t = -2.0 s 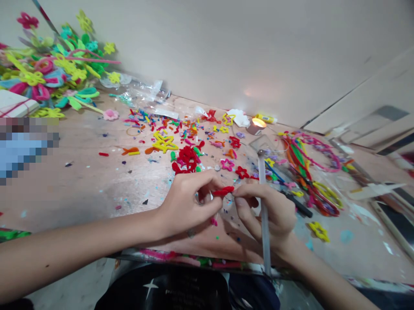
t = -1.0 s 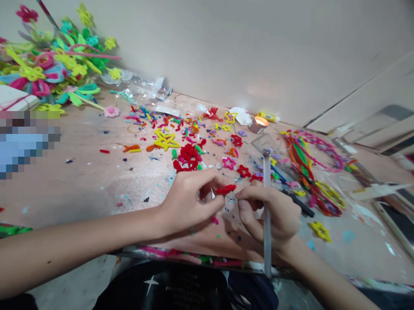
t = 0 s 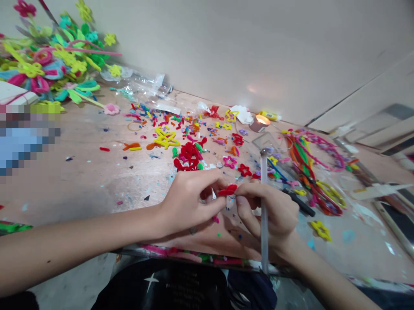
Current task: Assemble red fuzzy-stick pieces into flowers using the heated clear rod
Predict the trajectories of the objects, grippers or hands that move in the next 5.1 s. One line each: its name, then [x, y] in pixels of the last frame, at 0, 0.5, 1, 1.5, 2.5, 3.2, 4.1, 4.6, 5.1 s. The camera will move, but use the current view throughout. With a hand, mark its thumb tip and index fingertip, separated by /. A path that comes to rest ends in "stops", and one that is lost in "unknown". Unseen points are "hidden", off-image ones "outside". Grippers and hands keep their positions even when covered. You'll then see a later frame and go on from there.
clear glue rod: [265, 211] [264, 212] [261, 211] [267, 212] [260, 210] [263, 210] [278, 211] [269, 209] [255, 202]
left hand: [217, 194]/[224, 197] [217, 194]/[224, 195] [216, 194]/[221, 197] [216, 192]/[220, 196] [217, 196]/[221, 197] [217, 199]/[222, 200] [227, 192]/[227, 191] [224, 195]/[228, 195] [220, 199]/[223, 201]
right hand: [242, 195]/[236, 197] [242, 195]/[236, 198] [243, 196]/[236, 197] [245, 195]/[240, 197] [240, 194]/[235, 198] [240, 190]/[237, 195] [242, 184]/[242, 187] [240, 189]/[241, 192] [238, 191]/[235, 192]

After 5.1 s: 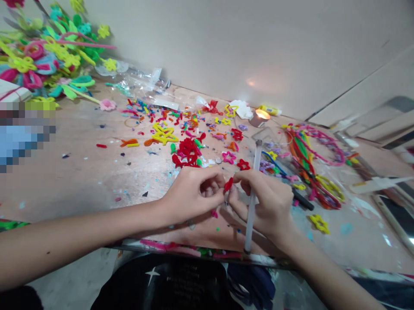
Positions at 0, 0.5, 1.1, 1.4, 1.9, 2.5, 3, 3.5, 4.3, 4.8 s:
clear glue rod: [253, 196] [265, 200] [252, 194] [246, 194] [240, 198] [237, 198] [238, 200] [255, 187] [273, 204] [268, 203]
red fuzzy-stick flower piece: [228, 184] [226, 182] [229, 183] [228, 186] [227, 187] [227, 185] [228, 186] [228, 181] [224, 172] [224, 173]
left hand: [219, 194]/[221, 195] [221, 192]/[223, 191] [222, 194]/[223, 195] [219, 195]/[222, 198] [217, 196]/[217, 199] [218, 198]/[215, 201] [219, 198]/[217, 202] [219, 189]/[216, 191] [225, 183]/[220, 182] [226, 183]/[220, 184]
right hand: [236, 186]/[233, 187] [240, 186]/[239, 186] [235, 187]/[234, 191] [228, 189]/[231, 196] [228, 191]/[226, 197] [223, 195]/[228, 204] [224, 195]/[229, 205] [236, 185]/[245, 192] [235, 174]/[232, 177] [231, 179]/[231, 183]

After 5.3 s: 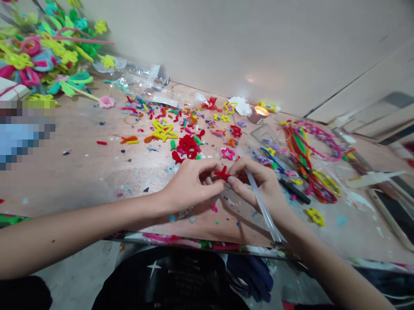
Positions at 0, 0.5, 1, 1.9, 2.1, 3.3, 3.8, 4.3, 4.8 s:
clear glue rod: [259, 199] [267, 197] [253, 196] [257, 196] [271, 188] [299, 196] [286, 190] [295, 191] [286, 182]
red fuzzy-stick flower piece: [222, 174] [221, 169] [220, 173] [223, 168] [235, 159] [245, 164] [249, 153] [255, 154] [248, 151]
left hand: [222, 183]/[220, 185] [221, 178]/[222, 178] [221, 182]/[219, 184] [225, 181]/[219, 182] [231, 169]/[227, 173] [249, 144]/[250, 149] [249, 159]/[239, 158] [256, 159]/[247, 163] [199, 155]/[198, 154]
right hand: [227, 177]/[232, 183] [228, 173]/[231, 179] [227, 177]/[230, 181] [225, 174]/[230, 185] [236, 163]/[237, 176] [256, 166]/[243, 167] [253, 156]/[247, 165] [260, 157]/[253, 167] [260, 150]/[257, 161]

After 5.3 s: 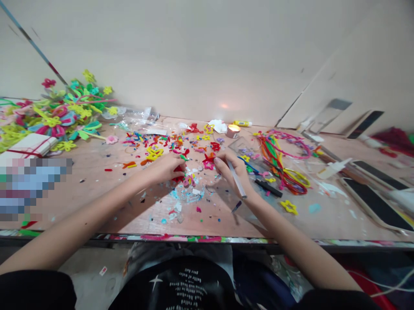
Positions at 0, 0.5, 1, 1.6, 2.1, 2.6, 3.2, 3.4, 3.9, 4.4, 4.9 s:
bunch of green, yellow, pink and red fuzzy pieces: hidden hidden hidden hidden hidden [183, 161] [147, 119] [132, 151] [153, 172] stops
left hand: [183, 173]/[183, 172] [184, 170]/[181, 169] [184, 153]/[187, 154] [183, 151]/[181, 153] [181, 151]/[180, 153] [186, 155]/[185, 153] [143, 109]/[145, 102] [131, 133]/[133, 127] [147, 159]/[149, 155] [171, 164]/[166, 163] [167, 154]/[168, 152]

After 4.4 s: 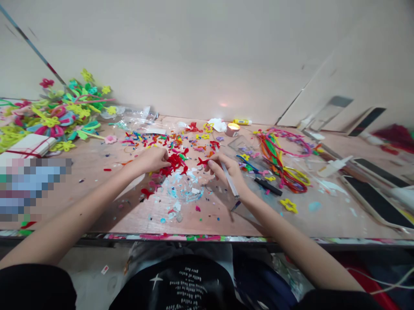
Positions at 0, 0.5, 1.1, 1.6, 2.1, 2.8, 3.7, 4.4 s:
clear glue rod: [230, 179] [231, 177] [233, 177] [234, 179] [234, 178] [232, 177] [238, 164] [244, 132]
left hand: [170, 163]/[165, 163] [166, 153]/[167, 151] [206, 170]/[204, 169] [210, 170]/[208, 166] [211, 168]/[211, 167] [210, 170]/[211, 167] [206, 170]/[206, 172] [204, 169]/[202, 171]
right hand: [208, 160]/[208, 169] [209, 159]/[208, 167] [210, 159]/[211, 167] [211, 159]/[211, 165] [211, 158]/[212, 165] [210, 159]/[209, 165] [226, 146]/[216, 157] [247, 122]/[245, 124]

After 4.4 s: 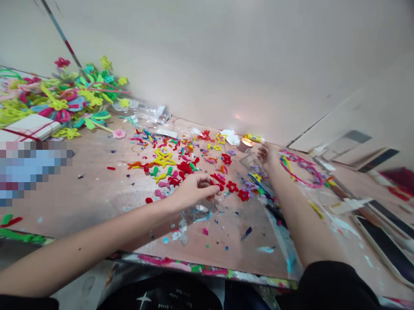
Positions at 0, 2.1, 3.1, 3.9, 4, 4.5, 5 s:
clear glue rod: [259, 150] [254, 148] [245, 175] [248, 199] [247, 199] [256, 198] [257, 199]
red fuzzy-stick flower piece: [217, 181] [216, 179] [219, 179] [220, 186] [220, 186] [222, 193] [220, 193]
left hand: [220, 188]/[219, 191] [218, 188]/[217, 190] [220, 186]/[221, 189] [223, 191]/[222, 194] [222, 192]/[222, 194] [225, 197]/[223, 198] [222, 200]/[220, 198]
right hand: [265, 140]/[262, 142] [262, 140]/[258, 141] [263, 168]/[239, 170] [226, 194]/[227, 191] [225, 193]/[226, 192] [235, 184]/[237, 181] [229, 190]/[239, 182]

